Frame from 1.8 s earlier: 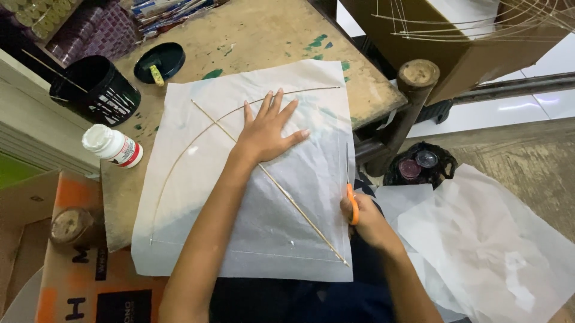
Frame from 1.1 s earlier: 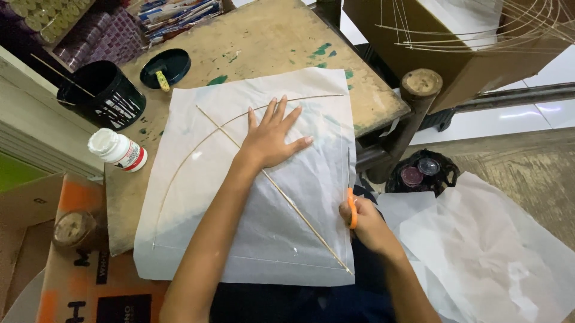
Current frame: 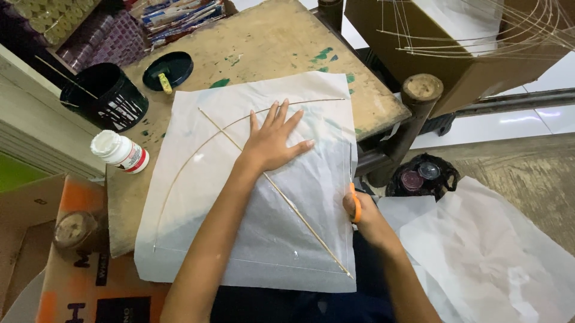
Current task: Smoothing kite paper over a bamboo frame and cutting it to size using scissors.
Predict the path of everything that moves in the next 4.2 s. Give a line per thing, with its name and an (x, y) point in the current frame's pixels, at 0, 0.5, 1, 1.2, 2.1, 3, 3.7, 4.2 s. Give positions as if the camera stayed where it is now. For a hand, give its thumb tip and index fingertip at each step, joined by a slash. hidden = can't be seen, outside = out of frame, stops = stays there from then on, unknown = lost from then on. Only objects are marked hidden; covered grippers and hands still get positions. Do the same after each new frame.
orange-handled scissors: (352, 188) (352, 189) (355, 196) (357, 199) stops
white translucent kite paper: (254, 186) (254, 187) (256, 200) stops
bamboo kite frame: (271, 183) (271, 183) (267, 194) (269, 196) (268, 197) (266, 194) stops
right hand: (334, 193)/(346, 215) (336, 203)/(347, 218) (349, 204)/(330, 220) (351, 208)/(346, 224) (350, 214)/(355, 243) (349, 210)/(360, 230) stops

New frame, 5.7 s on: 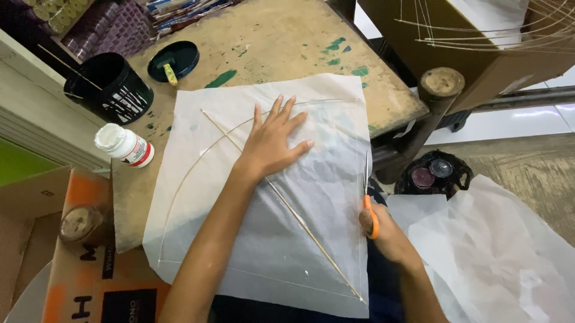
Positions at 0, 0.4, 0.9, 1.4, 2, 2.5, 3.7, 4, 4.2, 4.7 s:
white translucent kite paper: (264, 194) (264, 193) (263, 194) (264, 196) (264, 195) (264, 199) (264, 205) stops
bamboo kite frame: (273, 188) (273, 188) (273, 189) (272, 190) (272, 189) (272, 193) (271, 199) stops
left hand: (313, 142)/(307, 114) (318, 153)/(311, 121) (317, 156)/(309, 129) (318, 150)/(304, 110) (317, 149)/(303, 112) (315, 152)/(303, 115) (314, 159)/(303, 123) stops
right hand: (358, 209)/(364, 229) (355, 213)/(366, 232) (356, 212)/(362, 229) (358, 210)/(360, 227) (354, 210)/(367, 228) (358, 210)/(368, 241) (359, 213)/(368, 231) (358, 225)/(369, 232) (364, 212)/(365, 243) (360, 211)/(367, 237)

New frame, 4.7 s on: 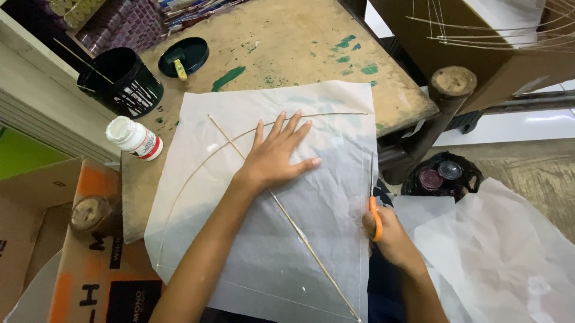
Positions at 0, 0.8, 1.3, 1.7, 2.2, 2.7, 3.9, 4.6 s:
bamboo kite frame: (275, 198) (275, 198) (275, 200) (274, 202) (274, 201) (274, 201) (274, 201) (270, 211)

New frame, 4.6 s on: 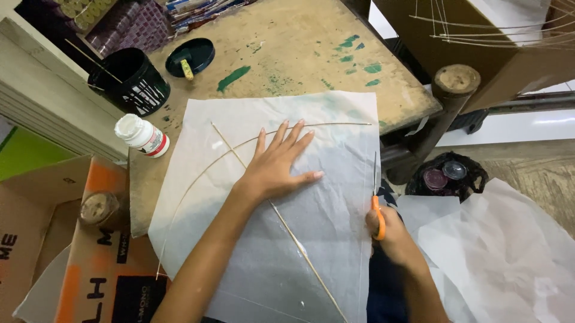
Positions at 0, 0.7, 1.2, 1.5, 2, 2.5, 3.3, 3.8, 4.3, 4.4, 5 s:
white translucent kite paper: (271, 211) (272, 218) (271, 222) stops
bamboo kite frame: (274, 207) (273, 215) (272, 219) (271, 222) (271, 229) stops
left hand: (322, 174)/(313, 133) (323, 184)/(313, 141) (323, 189)/(314, 146) (323, 193)/(314, 148) (325, 200)/(316, 154) (325, 203)/(316, 157) (347, 193)/(331, 149) stops
right hand: (366, 207)/(381, 227) (364, 209)/(376, 230) (363, 205)/(374, 229) (361, 207)/(373, 229) (367, 205)/(374, 229) (368, 204)/(376, 225) (368, 204)/(371, 226) (367, 211)/(373, 232) (369, 212)/(374, 232) (365, 209)/(369, 228) (364, 206)/(375, 224)

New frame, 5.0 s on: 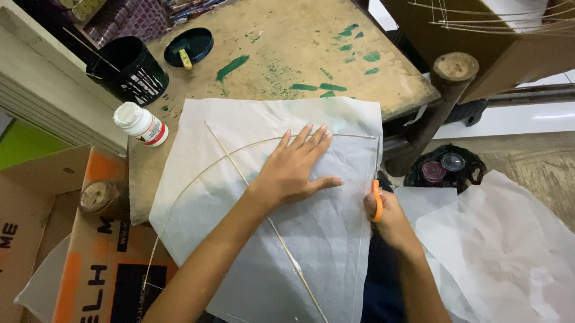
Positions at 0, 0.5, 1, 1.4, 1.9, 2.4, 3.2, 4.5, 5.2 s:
orange-handled scissors: (376, 184) (377, 181) (375, 178) (377, 173) (377, 172) (378, 168) (389, 162) (389, 160) (389, 155)
right hand: (363, 194)/(373, 212) (366, 190)/(367, 210) (361, 189)/(369, 206) (363, 181)/(366, 201) (361, 181)/(368, 197) (361, 181)/(372, 198) (382, 170)/(390, 195) (386, 167)/(393, 204) (382, 167)/(393, 185)

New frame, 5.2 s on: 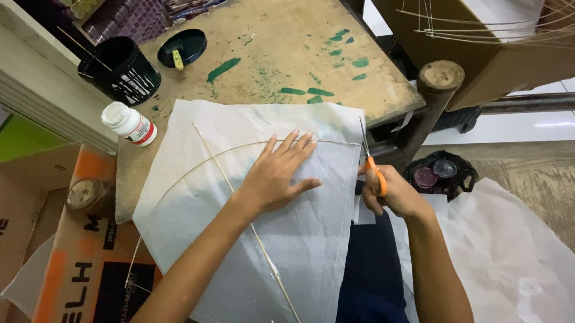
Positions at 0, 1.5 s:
orange-handled scissors: (371, 162) (388, 148)
left hand: (323, 183)/(317, 143) (291, 154)/(296, 139)
right hand: (363, 175)/(374, 193) (378, 172)/(350, 162)

